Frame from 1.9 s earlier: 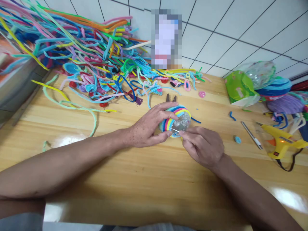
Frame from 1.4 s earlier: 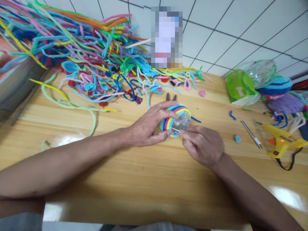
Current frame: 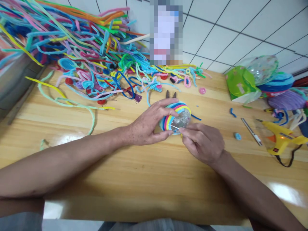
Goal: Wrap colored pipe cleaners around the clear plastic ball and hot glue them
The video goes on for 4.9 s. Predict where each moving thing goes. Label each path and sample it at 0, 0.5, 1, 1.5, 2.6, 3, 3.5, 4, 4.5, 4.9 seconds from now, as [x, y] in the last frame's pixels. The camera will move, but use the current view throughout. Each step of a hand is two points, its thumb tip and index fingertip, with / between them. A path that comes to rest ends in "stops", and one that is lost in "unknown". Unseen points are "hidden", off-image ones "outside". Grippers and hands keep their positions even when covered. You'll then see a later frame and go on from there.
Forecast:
small metal scissors: [178, 128] [178, 128] [178, 128] [182, 133] [182, 130] [181, 132] [179, 132] [212, 101] [213, 116] [213, 116]
right hand: [184, 131]/[177, 131] [185, 131]/[178, 132] [186, 131]/[181, 132] [187, 132]/[183, 136] [186, 132]/[181, 135] [184, 131]/[182, 137] [184, 132]/[180, 135] [216, 103]/[213, 102] [224, 109]/[224, 117] [182, 123]/[189, 104]

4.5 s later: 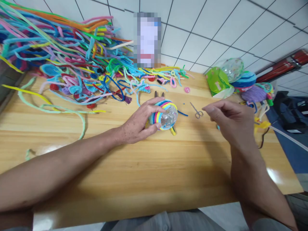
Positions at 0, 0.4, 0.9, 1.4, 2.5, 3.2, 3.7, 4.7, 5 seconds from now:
left hand: [161, 128]/[166, 112] [161, 128]/[167, 112] [161, 128]/[167, 112] [161, 127]/[167, 112] [161, 127]/[167, 112] [161, 124]/[170, 112] [157, 117]/[170, 112] [161, 128]/[166, 114] [158, 127]/[165, 112]
right hand: [203, 104]/[204, 111] [170, 119]/[174, 101] [163, 126]/[167, 106] [161, 129]/[167, 106] [159, 132]/[166, 106] [162, 129]/[167, 106] [163, 130]/[171, 105] [160, 127]/[166, 107] [157, 127]/[165, 107]

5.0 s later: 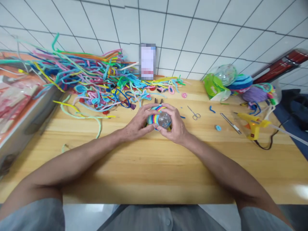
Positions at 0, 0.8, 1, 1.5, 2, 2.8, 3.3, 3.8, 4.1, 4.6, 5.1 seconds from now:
left hand: [156, 127]/[160, 114] [156, 116]/[153, 112] [156, 115]/[153, 112] [157, 115]/[155, 114] [157, 116]/[154, 114] [157, 116]/[155, 114] [157, 116]/[157, 114] [157, 118]/[158, 115] [155, 119]/[157, 116] stops

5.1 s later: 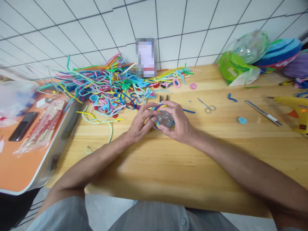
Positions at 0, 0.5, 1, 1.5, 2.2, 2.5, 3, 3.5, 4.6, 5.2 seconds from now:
left hand: [156, 120]/[161, 115] [157, 124]/[162, 114] [160, 128]/[162, 114] stops
right hand: [159, 126]/[159, 110] [165, 131]/[159, 111] [165, 130]/[159, 110] [162, 129]/[159, 110] stops

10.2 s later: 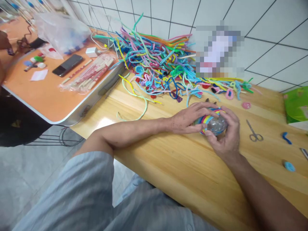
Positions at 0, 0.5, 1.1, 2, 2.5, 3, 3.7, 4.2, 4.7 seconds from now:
right hand: [204, 131]/[220, 111] [202, 131]/[220, 112] [205, 132]/[228, 111] [203, 131]/[226, 110] [203, 132]/[226, 110] [202, 132]/[228, 110] [204, 131]/[225, 110] [202, 130]/[221, 111] [207, 131]/[222, 110]

